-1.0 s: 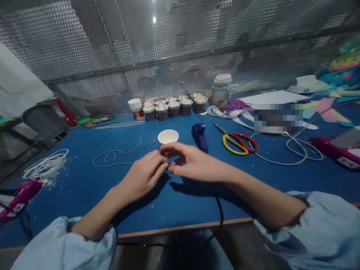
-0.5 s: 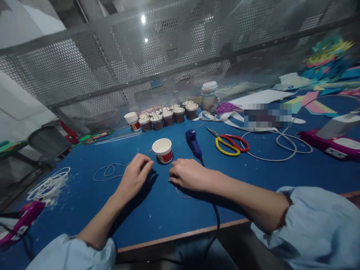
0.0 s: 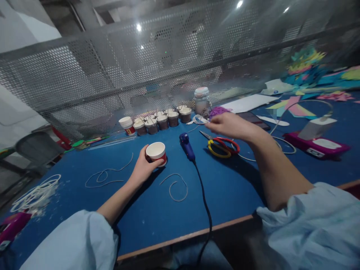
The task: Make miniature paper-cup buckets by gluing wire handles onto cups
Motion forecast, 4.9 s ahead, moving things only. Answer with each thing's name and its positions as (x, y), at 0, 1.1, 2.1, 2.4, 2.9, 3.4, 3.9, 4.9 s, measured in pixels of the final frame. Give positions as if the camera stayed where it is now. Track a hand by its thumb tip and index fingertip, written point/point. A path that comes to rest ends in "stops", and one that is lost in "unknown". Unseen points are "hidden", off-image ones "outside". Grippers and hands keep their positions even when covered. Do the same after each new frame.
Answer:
red and white paper cup: (156, 154) (135, 160) (132, 161) (130, 160) (130, 160) (130, 159) (132, 160) (133, 162)
scissors with red and yellow handles: (218, 144) (167, 174) (170, 171) stops
left hand: (164, 159)/(151, 145) (138, 157)/(139, 154) (138, 159)/(129, 153) (138, 160)/(126, 154) (140, 161)/(125, 154) (140, 162)/(124, 153) (141, 162)/(128, 155) (139, 159)/(131, 154)
right hand: (203, 128)/(210, 134) (164, 180)/(156, 169) (165, 174)/(163, 169) (166, 175)/(163, 169) (164, 177)/(164, 168) (164, 178)/(165, 170) (164, 178)/(167, 174) (170, 173)/(165, 167)

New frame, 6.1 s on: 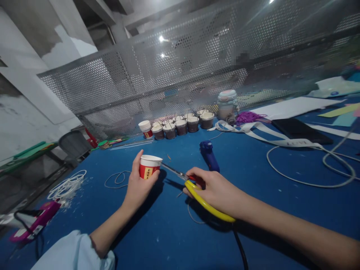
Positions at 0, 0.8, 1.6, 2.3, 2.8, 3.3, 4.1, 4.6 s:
red and white paper cup: (150, 167) (149, 167) (150, 168) (151, 170) (151, 169) (150, 169) (157, 163) (160, 165)
scissors with red and yellow handles: (193, 185) (193, 184) (192, 188) (193, 185) (193, 188) (192, 186) (194, 188) (190, 196)
left hand: (157, 169)/(143, 150) (156, 170)/(143, 150) (157, 170)/(143, 150) (157, 168)/(144, 150) (158, 171)/(144, 150) (157, 170)/(144, 152) (151, 165)/(152, 164) (156, 166)/(156, 168)
right hand: (185, 189)/(186, 184) (184, 188)/(186, 184) (183, 191)/(186, 188) (184, 190)/(185, 183) (184, 190)/(186, 184) (182, 192)/(184, 183) (177, 190)/(184, 194) (182, 179)/(180, 197)

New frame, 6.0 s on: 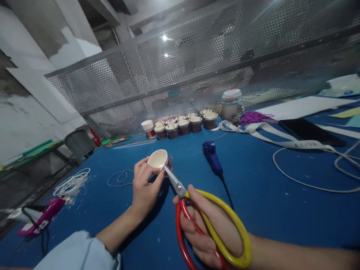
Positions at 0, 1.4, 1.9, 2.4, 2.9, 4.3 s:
red and white paper cup: (160, 162) (154, 174) stops
scissors with red and yellow handles: (191, 204) (196, 191) (196, 190) (195, 189) (195, 190) (195, 192)
left hand: (163, 170)/(162, 174) (149, 162)/(145, 154) (150, 162)/(145, 154) (151, 162)/(149, 154) (149, 160)/(147, 153) (154, 166)/(152, 152)
right hand: (187, 185)/(169, 200) (194, 191)/(185, 178) (195, 190)/(186, 178) (196, 190)/(187, 176) (195, 191)/(187, 176) (185, 196)/(185, 189)

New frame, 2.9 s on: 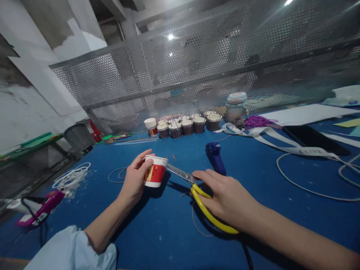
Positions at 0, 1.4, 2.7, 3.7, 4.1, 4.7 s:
red and white paper cup: (155, 171) (156, 173) (152, 176) (155, 178) (155, 177) (154, 181)
scissors with red and yellow handles: (198, 190) (199, 193) (199, 201) (198, 198) (200, 199) (199, 201)
left hand: (154, 158)/(151, 150) (158, 163)/(155, 149) (154, 161)/(156, 151) (157, 162)/(161, 153) (157, 163)/(161, 153) (159, 165)/(162, 158)
right hand: (198, 191)/(190, 176) (189, 196)/(188, 189) (187, 204)/(190, 196) (188, 201)/(186, 191) (188, 203)/(188, 197) (187, 208)/(189, 201)

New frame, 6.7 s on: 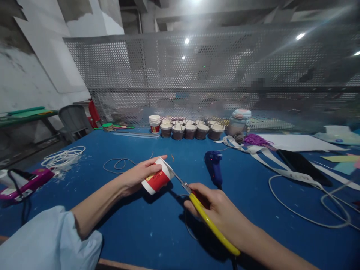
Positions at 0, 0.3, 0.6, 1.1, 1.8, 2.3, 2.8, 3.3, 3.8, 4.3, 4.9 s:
left hand: (166, 165)/(167, 157) (165, 165)/(166, 157) (167, 167)/(168, 158) (166, 169)/(168, 157) (167, 170)/(168, 158) (168, 173)/(168, 158) (169, 175)/(167, 156) (167, 164)/(164, 156) (170, 170)/(167, 160) (170, 173)/(167, 159) (168, 165)/(168, 161)

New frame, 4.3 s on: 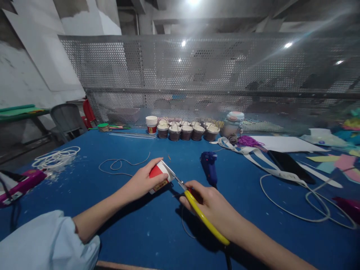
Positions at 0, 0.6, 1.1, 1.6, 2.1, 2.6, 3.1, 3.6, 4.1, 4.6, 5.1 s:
red and white paper cup: (159, 176) (157, 175) (159, 176) (160, 176) (160, 176) (160, 175) (161, 174) (160, 176) (159, 176) (155, 171) (151, 169)
scissors with red and yellow handles: (191, 196) (193, 196) (193, 198) (192, 198) (192, 195) (192, 195) (192, 196) (192, 195) (192, 196) (185, 185) (184, 186)
left hand: (168, 173)/(164, 159) (165, 165)/(165, 162) (166, 169)/(164, 161) (167, 174)/(164, 160) (166, 169)/(166, 162) (165, 170)/(165, 162) (167, 172)/(164, 161) (167, 168)/(167, 165) (167, 169)/(166, 165) (161, 164)/(161, 161) (155, 157)/(159, 157)
right hand: (181, 198)/(183, 196) (183, 198)/(184, 196) (182, 199)/(184, 197) (181, 198)/(184, 199) (183, 197)/(184, 192) (181, 197)/(184, 193) (182, 198)/(183, 194) (182, 197)/(184, 193) (182, 198)/(184, 195) (173, 187)/(177, 188) (173, 189)/(174, 184)

